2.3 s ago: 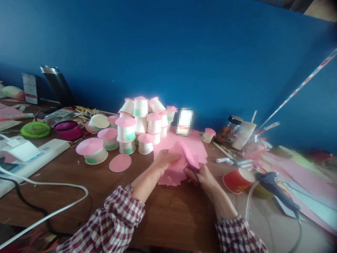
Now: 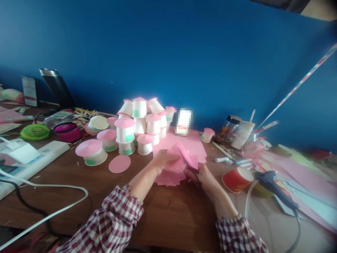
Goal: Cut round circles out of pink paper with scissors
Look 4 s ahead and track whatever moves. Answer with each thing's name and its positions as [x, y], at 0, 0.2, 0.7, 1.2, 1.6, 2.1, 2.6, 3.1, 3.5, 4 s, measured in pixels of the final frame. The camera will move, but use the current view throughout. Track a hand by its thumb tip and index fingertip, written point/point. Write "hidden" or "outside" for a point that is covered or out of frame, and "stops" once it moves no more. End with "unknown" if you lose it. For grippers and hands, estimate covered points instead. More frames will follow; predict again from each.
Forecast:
scissors: [193, 173] [192, 172] [190, 168] [197, 162] [194, 163] [196, 162] [194, 161] [194, 161] [189, 165] [188, 165]
pink paper piece: [176, 156] [176, 156] [177, 164] [179, 160] [183, 155] [185, 155] [183, 154] [182, 154] [173, 149] [175, 150]
left hand: [181, 156]/[178, 155] [181, 156]/[179, 155] [185, 162]/[182, 161] [183, 159]/[181, 155] [186, 158]/[185, 158] [189, 159]/[188, 157] [187, 158]/[187, 157] [187, 157]/[187, 156] [177, 147]/[173, 147] [180, 151]/[178, 152]
right hand: [185, 172]/[189, 178] [184, 172]/[188, 177] [184, 170]/[188, 176] [189, 161]/[189, 155] [184, 166]/[186, 154] [187, 162]/[190, 154] [186, 162]/[187, 150] [185, 162]/[187, 150] [182, 165]/[181, 161] [182, 164]/[179, 164]

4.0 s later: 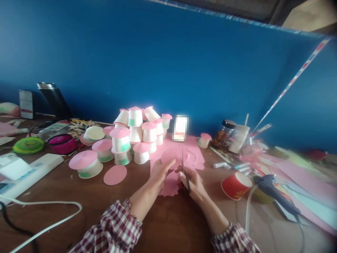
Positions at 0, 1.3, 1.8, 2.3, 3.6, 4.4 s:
right hand: [178, 173]/[176, 172] [178, 172]/[181, 180] [178, 172]/[182, 180] stops

